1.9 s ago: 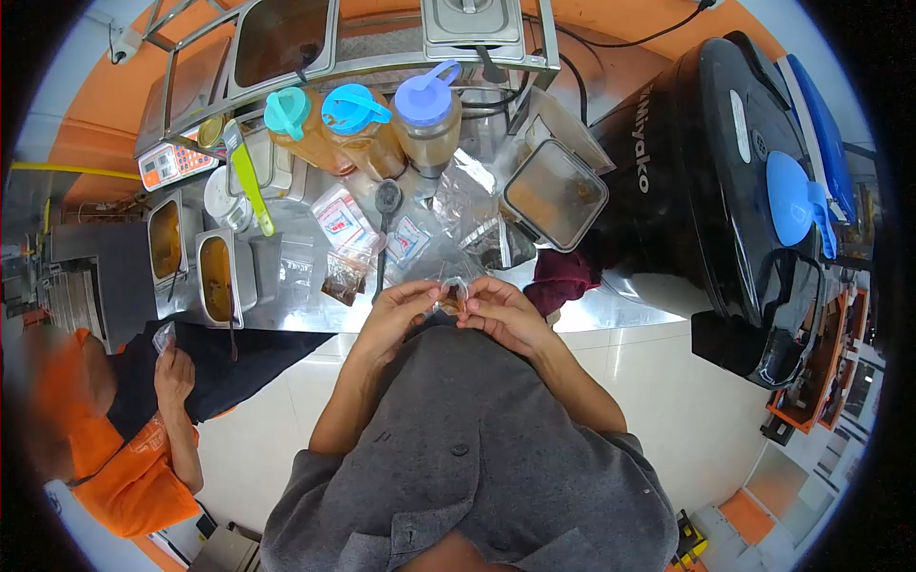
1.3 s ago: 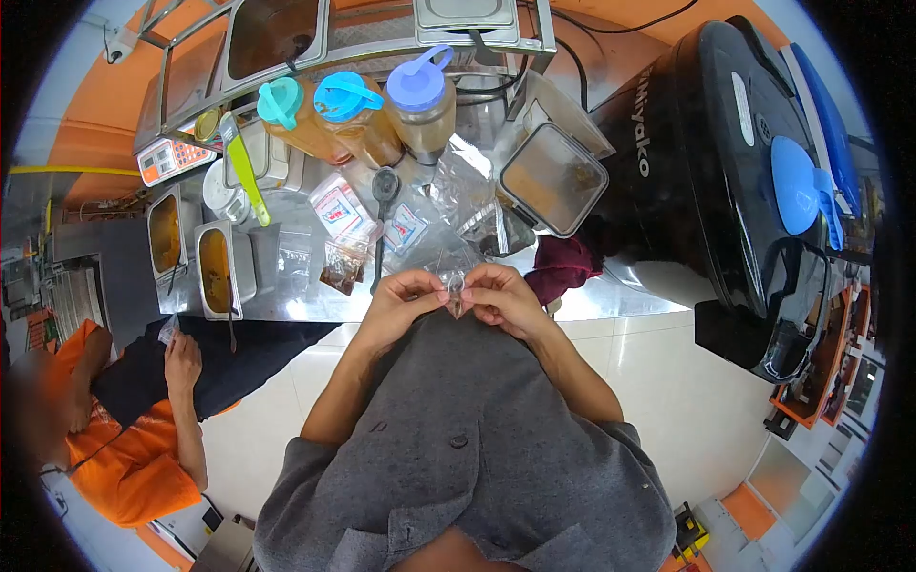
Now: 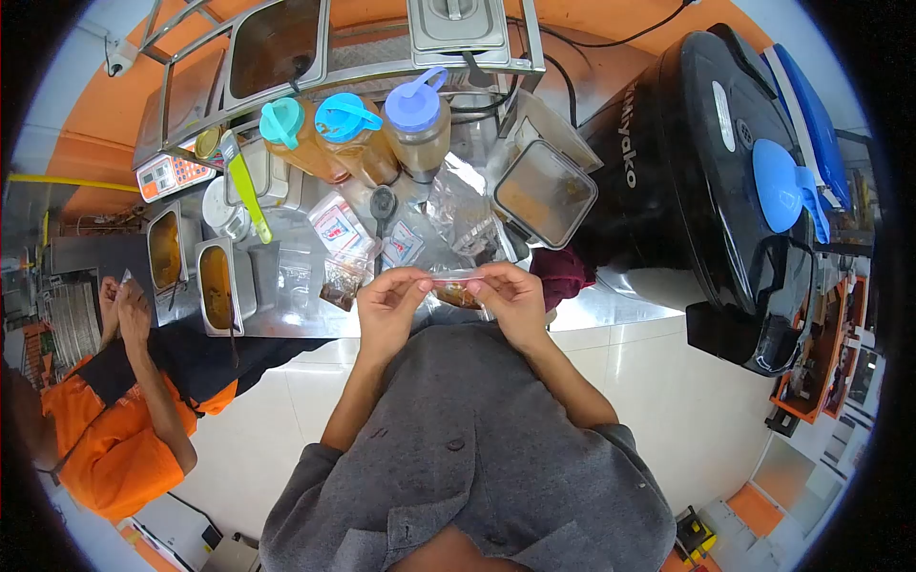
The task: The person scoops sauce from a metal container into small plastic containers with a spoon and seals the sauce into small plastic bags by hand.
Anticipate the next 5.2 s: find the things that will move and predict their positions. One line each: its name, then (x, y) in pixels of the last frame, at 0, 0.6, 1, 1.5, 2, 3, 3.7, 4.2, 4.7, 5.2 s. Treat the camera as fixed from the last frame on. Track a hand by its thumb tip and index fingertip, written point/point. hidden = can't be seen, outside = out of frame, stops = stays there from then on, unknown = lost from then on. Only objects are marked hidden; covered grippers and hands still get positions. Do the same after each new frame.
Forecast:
small clear zip bag: (454, 290) (447, 287) (454, 291) (449, 316) (373, 322) (341, 291) stops
left hand: (426, 286)/(426, 275) (427, 286)/(428, 279) (437, 290)/(439, 287) (435, 316)/(435, 310) (349, 316)/(350, 314) (550, 293)/(555, 279) (466, 309)/(460, 286) (429, 363)/(443, 345) (478, 322)/(473, 298) (457, 307)/(460, 293)
right hand: (474, 286)/(472, 274) (463, 291)/(462, 278) (458, 294)/(460, 283) (455, 319)/(460, 313) (377, 320)/(380, 321) (566, 303)/(581, 277) (490, 295)/(497, 277) (499, 318)/(502, 311) (472, 305)/(479, 300) (474, 301)/(476, 298)

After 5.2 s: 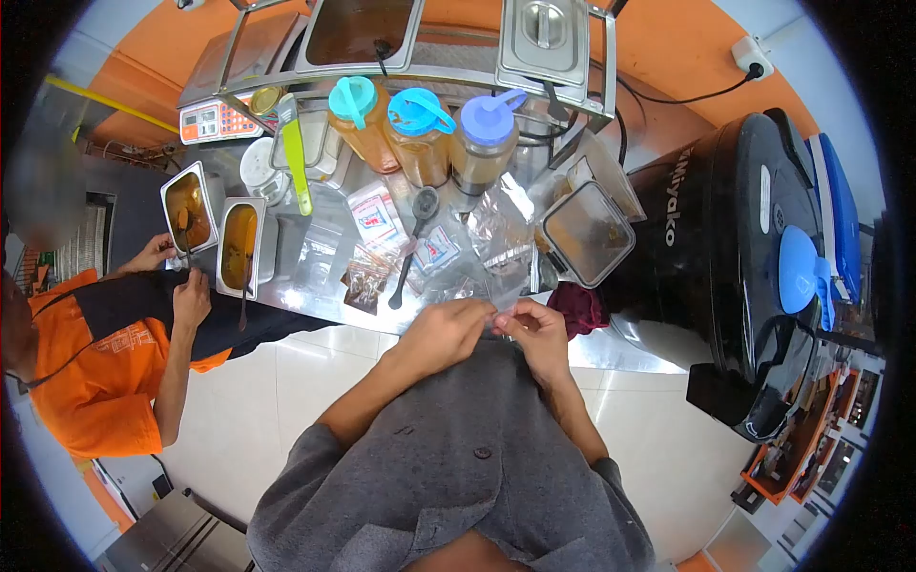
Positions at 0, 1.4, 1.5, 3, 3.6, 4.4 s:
small clear zip bag: (495, 310) (443, 275) (443, 273) (421, 280) (440, 256) (454, 229)
left hand: (483, 321)/(489, 309) (427, 278)/(423, 273) (423, 273)/(420, 271) (387, 275)/(398, 280) (419, 252)/(411, 247) (441, 233)/(428, 253)
right hand: (498, 319)/(500, 317) (464, 275)/(470, 264) (462, 270)/(469, 263) (435, 282)/(438, 277) (450, 252)/(457, 242) (466, 227)/(483, 224)

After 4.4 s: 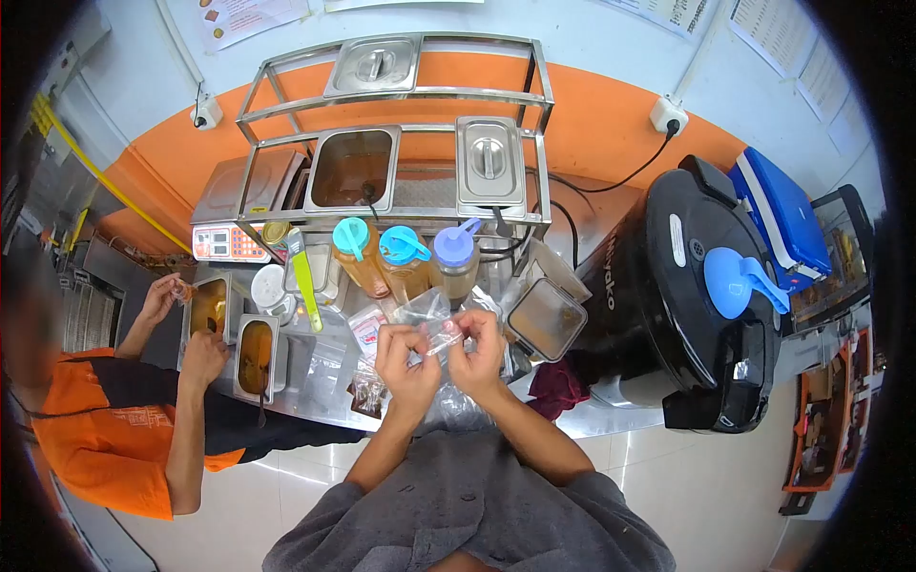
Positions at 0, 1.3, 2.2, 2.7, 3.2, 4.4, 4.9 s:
small clear zip bag: (437, 329) (400, 343) (240, 324) (246, 237) (271, 226) (338, 178) (347, 152)
black long-handled sauce spoon: (371, 203) (371, 203) (376, 169) (378, 193) (372, 194) (402, 159) (381, 106)
left hand: (428, 333)/(420, 348) (415, 372)/(397, 324) (256, 331)/(238, 304) (258, 241)/(248, 217) (284, 230)/(275, 206) (353, 192)/(344, 161) (366, 159)/(358, 136)
right hand: (445, 326)/(457, 322) (400, 333)/(400, 311) (399, 161)/(404, 155) (407, 187)/(402, 189) (398, 191)/(396, 184) (452, 142)/(449, 149) (404, 64)/(397, 58)

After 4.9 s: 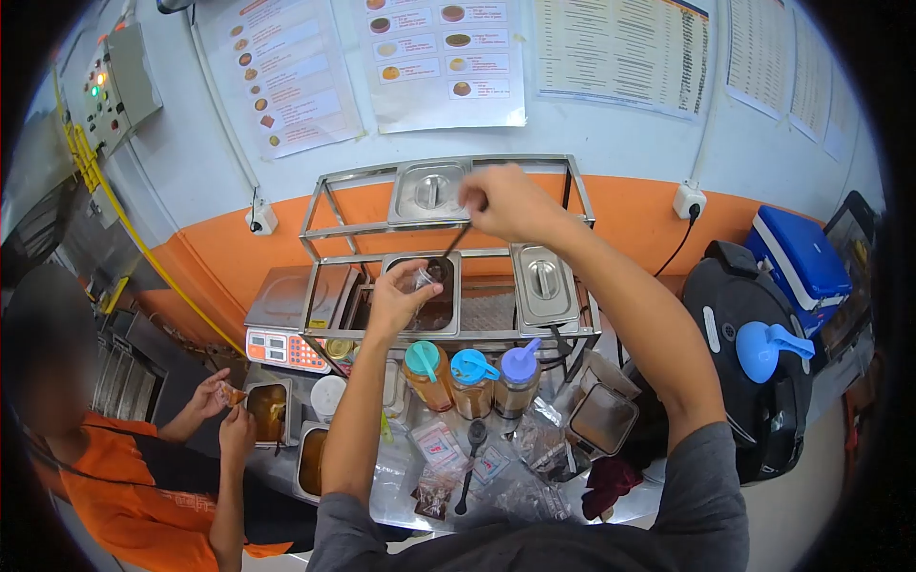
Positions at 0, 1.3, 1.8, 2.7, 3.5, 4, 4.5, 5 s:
small clear zip bag: (419, 282) (399, 259) (352, 295) (530, 506) (525, 514) (527, 496) (532, 498) (535, 498)
black long-handled sauce spoon: (454, 243) (428, 199) (449, 303) (441, 335) stops
left hand: (438, 290)/(427, 266) (390, 245)/(388, 233) (316, 284)/(345, 266) (520, 502)/(531, 493) (513, 519)/(515, 512) (515, 502)/(512, 502) (517, 501)/(518, 490) (519, 494)/(520, 489)
right hand: (477, 207)/(469, 201) (452, 183)/(452, 162) (456, 296)/(462, 284) (549, 505)/(546, 502) (538, 510)/(534, 506) (537, 496)/(542, 492) (545, 499)/(548, 496) (537, 508)/(535, 500)

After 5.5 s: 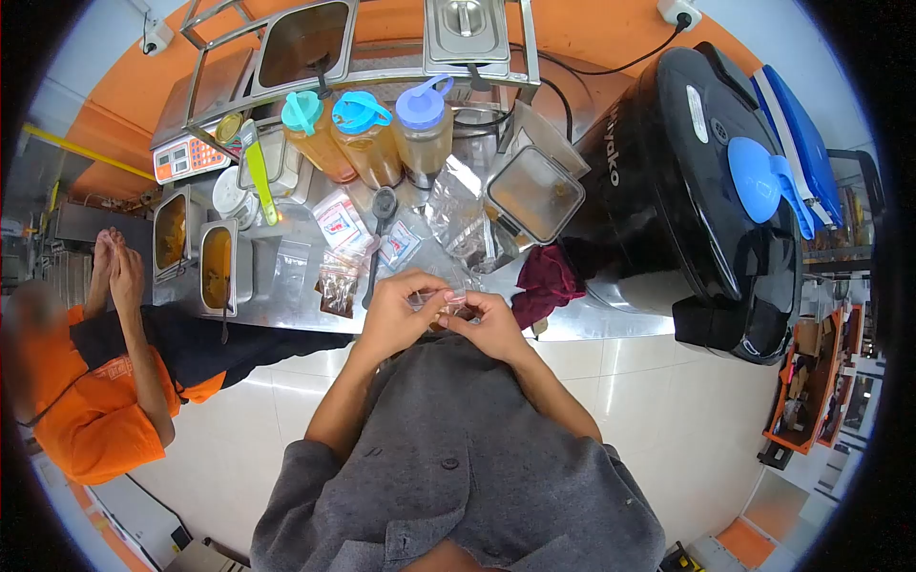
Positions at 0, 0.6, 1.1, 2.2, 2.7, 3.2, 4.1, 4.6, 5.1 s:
small clear zip bag: (452, 305) (453, 301) (456, 282) (408, 320) (343, 305) (338, 285) (331, 288) stops
left hand: (445, 295)/(443, 285) (446, 302)/(444, 294) (440, 282)/(441, 278) (397, 319)/(396, 314) (326, 302)/(326, 299) (323, 273)/(318, 269) (387, 273)/(381, 265) (385, 266)/(377, 252) (387, 263)/(387, 251)
right hand: (442, 320)/(441, 311) (460, 299)/(458, 292) (474, 280)/(474, 271) (415, 325)/(417, 319) (349, 313)/(368, 308) (429, 284)/(429, 259) (418, 270)/(424, 246) (396, 261)/(401, 258) (396, 264)/(395, 256)

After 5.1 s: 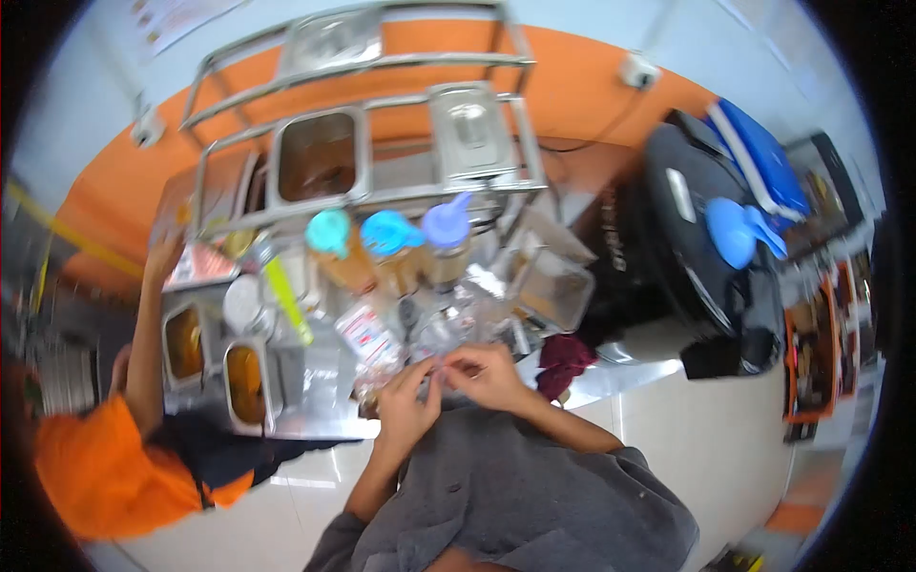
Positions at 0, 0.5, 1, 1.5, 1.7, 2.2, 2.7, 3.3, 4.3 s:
small clear zip bag: (437, 369) (425, 365) (416, 358) (416, 351) (435, 359) (443, 361) (422, 353) (420, 340) (454, 427)
black long-handled sauce spoon: (346, 199) (346, 199) (346, 199) (346, 199) (346, 199) (346, 199) (346, 199) (346, 199) (323, 185)
left hand: (436, 373)/(433, 362) (428, 364)/(424, 371) (415, 352)/(404, 349) (414, 350)/(414, 339) (423, 362)/(433, 353) (428, 375)/(435, 384) (409, 348)/(400, 351) (411, 345)/(399, 343) (454, 447)/(463, 410)
right hand: (445, 373)/(442, 366) (446, 377)/(453, 374) (437, 368)/(443, 354) (439, 353)/(434, 349) (451, 345)/(443, 352) (448, 361)/(448, 348) (435, 352)/(441, 336) (422, 323)/(440, 307) (342, 207)/(341, 190)

